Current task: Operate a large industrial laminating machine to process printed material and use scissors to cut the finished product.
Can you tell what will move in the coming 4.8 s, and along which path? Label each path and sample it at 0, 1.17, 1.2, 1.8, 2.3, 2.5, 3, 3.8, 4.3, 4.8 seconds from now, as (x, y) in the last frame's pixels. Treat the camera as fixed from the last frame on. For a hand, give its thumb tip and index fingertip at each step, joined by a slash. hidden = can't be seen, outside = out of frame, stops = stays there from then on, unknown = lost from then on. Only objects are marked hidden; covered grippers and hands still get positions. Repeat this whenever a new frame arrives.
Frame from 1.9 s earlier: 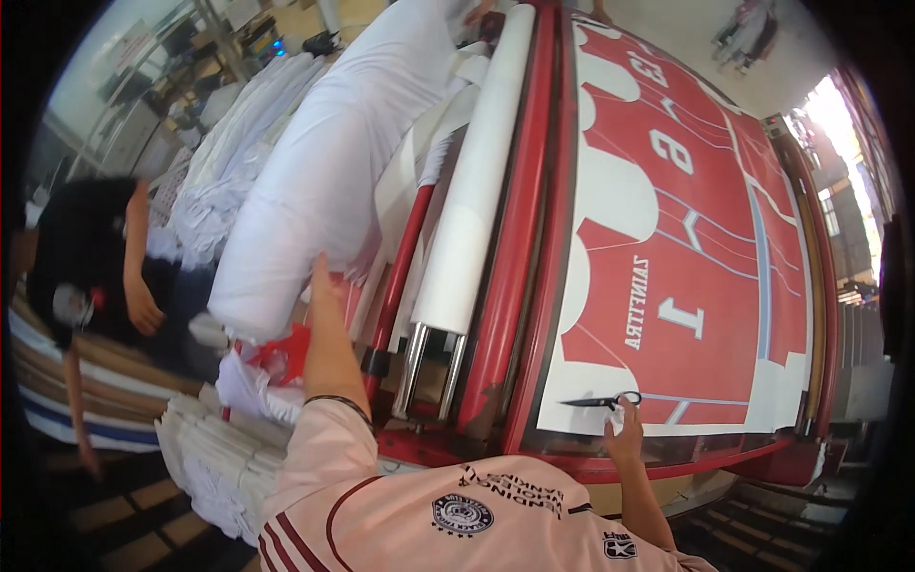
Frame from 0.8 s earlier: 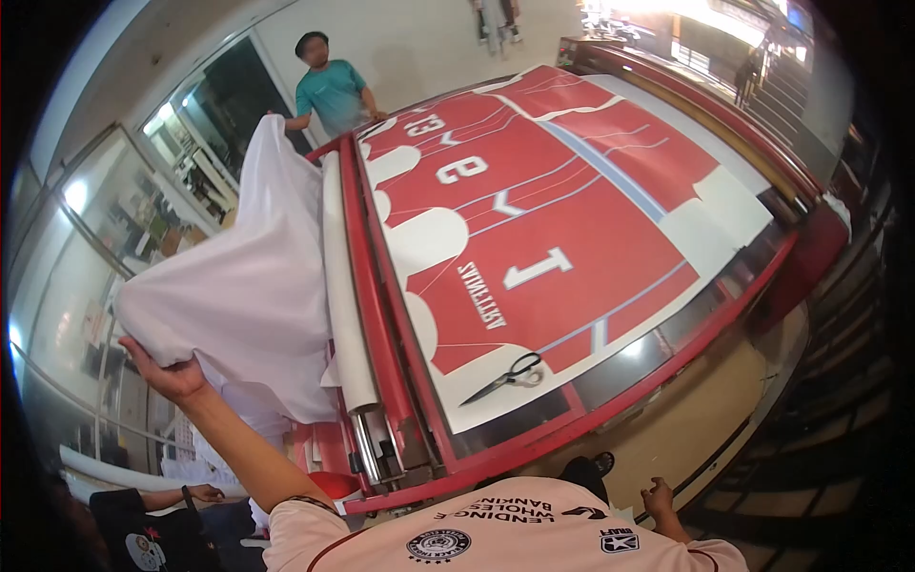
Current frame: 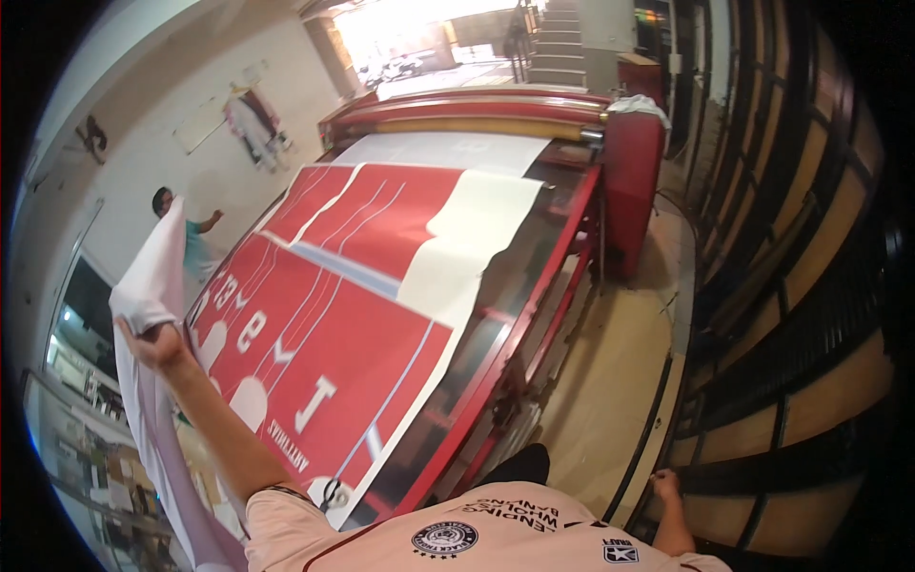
white fabric sheet: (154, 322) (419, 53) (420, 51) (395, 132) (399, 201) (398, 208) (396, 205) (396, 205) (369, 249) (385, 211)
left hand: (122, 316)/(122, 303) (423, 35)/(432, 30) (419, 35)/(428, 29) (340, 222)/(333, 238) (393, 356)/(390, 353) (407, 346)/(408, 346) (391, 364)/(395, 364) (383, 373)/(387, 376) (406, 379)/(403, 393) (443, 287)/(417, 291)
right hand: (650, 479)/(657, 475) (510, 136)/(461, 160) (499, 123)/(449, 150) (460, 139)/(460, 141) (512, 202)/(506, 202) (510, 214)/(507, 217) (510, 172)/(515, 168) (511, 172)/(514, 167) (544, 173)/(542, 167) (527, 212)/(523, 199)

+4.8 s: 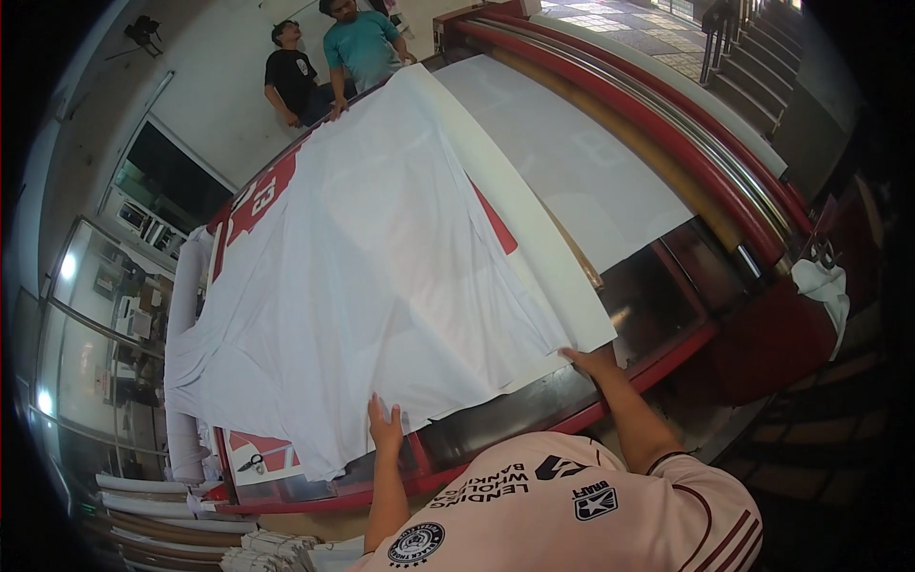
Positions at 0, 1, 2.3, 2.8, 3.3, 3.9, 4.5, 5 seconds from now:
white fabric sheet: (372, 279) (365, 275) (370, 275) (393, 271) (386, 276) stops
long brown cardboard tube: (569, 240) (539, 185) (540, 155) stops
left hand: (395, 407)/(371, 393) (399, 429)/(379, 421) (353, 450)/(331, 456) (345, 453)/(334, 455) (306, 461)/(303, 461) (281, 466)/(277, 466) (276, 469)/(273, 468) (271, 474)/(267, 473)
right hand: (561, 359)/(581, 322) (610, 311)/(608, 286) (548, 324)/(556, 323) (590, 325)/(596, 321) (590, 326)/(594, 314) (598, 323)/(598, 317) (588, 338)/(591, 330) (584, 338)/(589, 329)

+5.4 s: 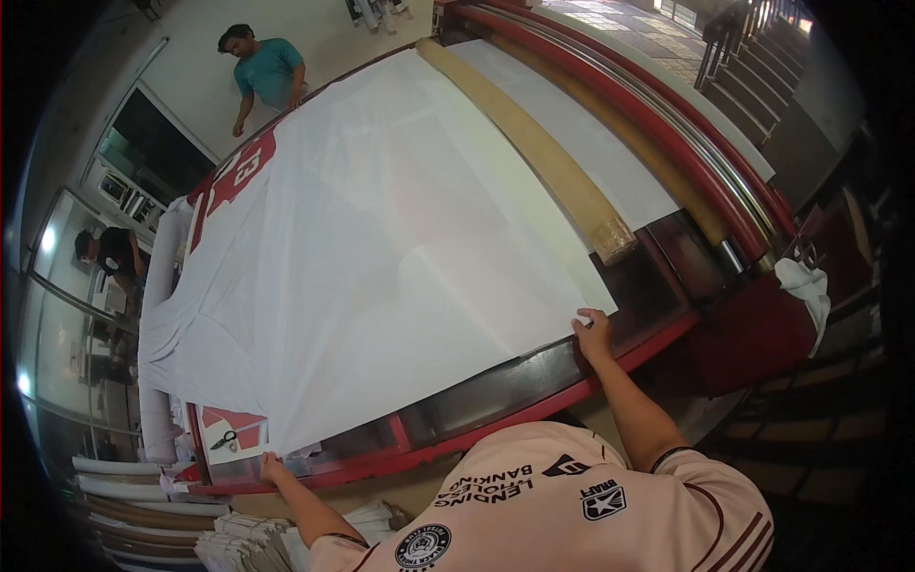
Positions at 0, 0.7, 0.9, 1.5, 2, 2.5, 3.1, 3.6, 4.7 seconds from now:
white fabric sheet: (372, 250) (332, 270) (304, 298) (268, 314) (242, 298) (239, 296) (224, 281) (211, 301) (207, 320)
left hand: (269, 449)/(264, 448) (402, 418)/(383, 407) (405, 432)/(382, 418) outside (326, 555)/(329, 553) (201, 436)/(200, 430) (194, 341)/(199, 338) (153, 375)/(151, 374) (178, 388)/(178, 382)
right hand: (574, 321)/(580, 312) (563, 330)/(568, 308) (554, 320)/(564, 296) (332, 440)/(333, 417) (342, 444)/(348, 421) (344, 447)/(359, 420) (353, 458)/(368, 431) (353, 456)/(366, 430) (360, 447)/(375, 423)

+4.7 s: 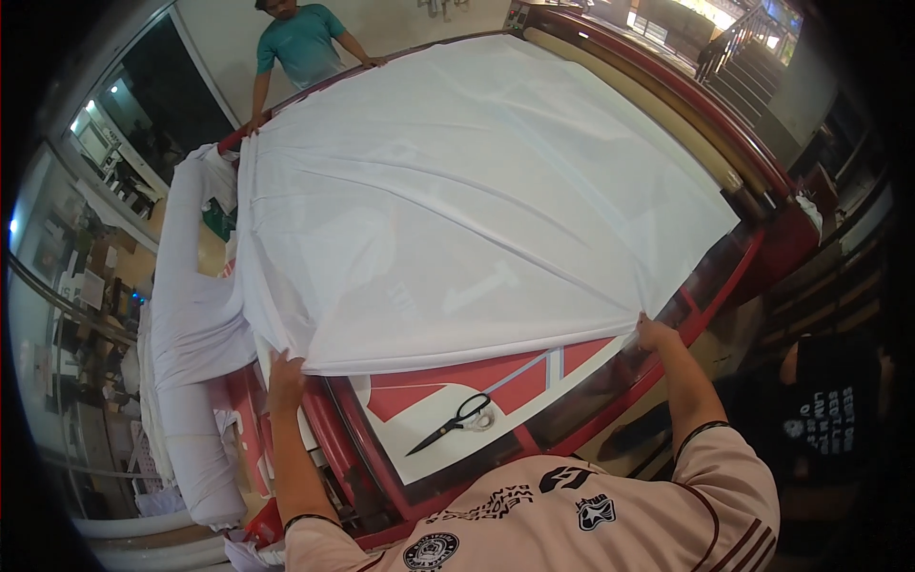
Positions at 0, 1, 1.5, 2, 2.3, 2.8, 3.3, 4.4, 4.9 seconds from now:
white fabric sheet: (457, 214) (460, 236) (491, 223) (492, 184) stops
left hand: (301, 370)/(300, 359) (351, 442)/(348, 421) (422, 298)/(394, 270) (431, 447)/(415, 427) (415, 419)/(405, 400) (433, 348)/(423, 319) (500, 432)/(501, 406) (733, 281)/(736, 267) (730, 259)/(731, 243)
right hand: (644, 344)/(645, 319) (633, 328)/(637, 317) (627, 350)/(636, 320) (626, 385)/(639, 363) (613, 393)/(627, 374) (613, 392)/(627, 375) (633, 407)/(654, 387) (725, 417)/(725, 419) (754, 230)/(758, 218)

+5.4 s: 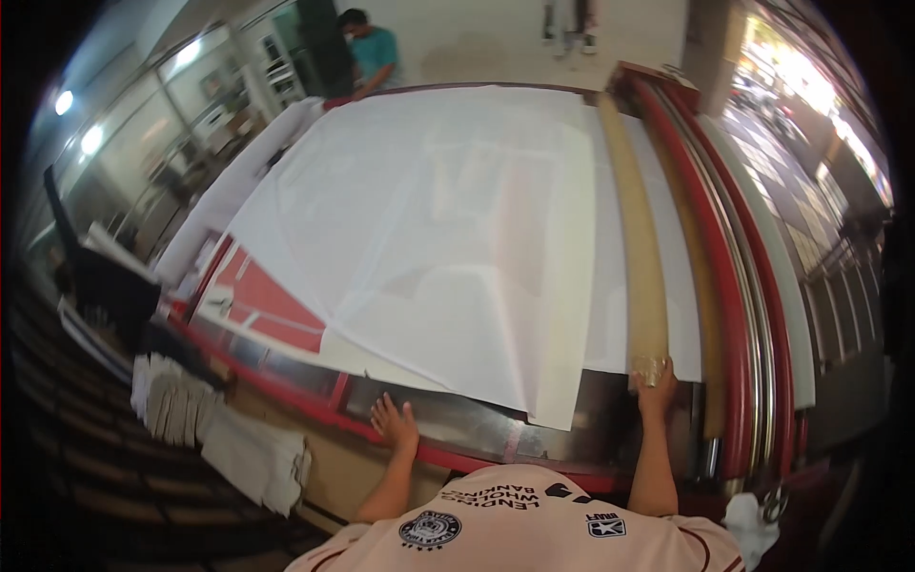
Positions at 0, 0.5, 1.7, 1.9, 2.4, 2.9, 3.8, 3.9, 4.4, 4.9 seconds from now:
long brown cardboard tube: (638, 229) (640, 229) (643, 237) (643, 240) (631, 236) (615, 220) (597, 199) stops
left hand: (407, 406)/(385, 395) (412, 404)/(393, 394) (411, 403)/(392, 393) (409, 403)/(390, 393) (413, 404)/(390, 393) (351, 444)/(342, 429) (295, 525)/(296, 524) (276, 513)/(277, 513) (192, 390)/(193, 385) (191, 257)/(194, 251)
right hand: (637, 377)/(666, 356) (640, 376)/(672, 358) (640, 378)/(672, 359) (638, 377)/(673, 359) (610, 384)/(637, 358) (621, 373)/(638, 351) (267, 338)/(259, 323) (249, 327)/(245, 316) (233, 315)/(233, 308) (234, 322)/(239, 316)

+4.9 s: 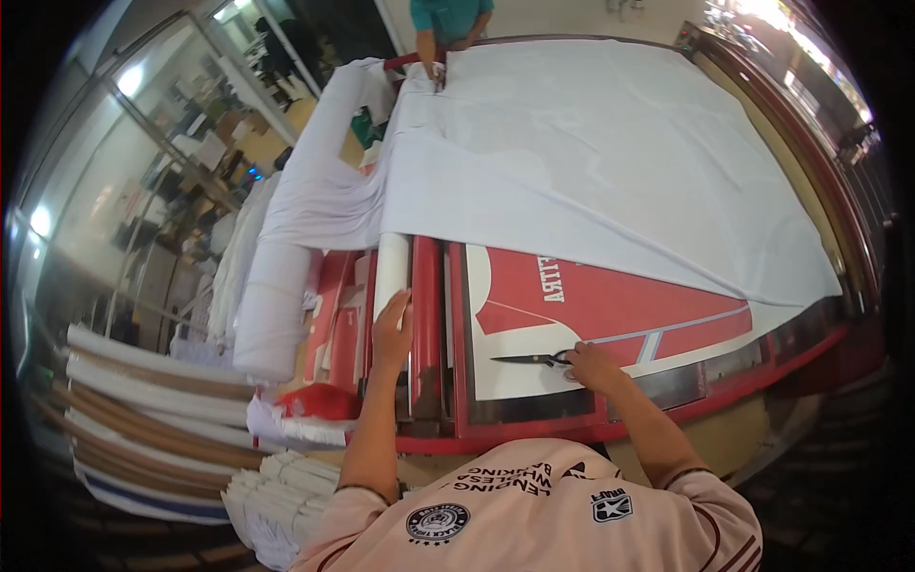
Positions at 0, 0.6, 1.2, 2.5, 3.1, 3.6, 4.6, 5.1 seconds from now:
white fabric sheet: (586, 157) (569, 175) (549, 165) (594, 207) (613, 218) (631, 225) (629, 240) (617, 228)
black-handled scissors: (543, 359) (590, 402) (584, 402) (697, 317) (748, 339) (749, 357) (749, 357) (766, 354)
left hand: (411, 305)/(410, 290) (474, 159)/(479, 153) (453, 169)/(456, 166) (415, 362)/(418, 351) (402, 374)/(402, 361) (418, 376)/(421, 363) (433, 400)/(431, 393) (469, 407)/(462, 390)
right hand: (573, 375)/(573, 361) (598, 438)/(604, 418) (597, 439)/(605, 419) (677, 308)/(671, 324) (737, 335)/(735, 347) (760, 321)/(759, 332) (768, 322)/(772, 322) (738, 357)/(746, 354)

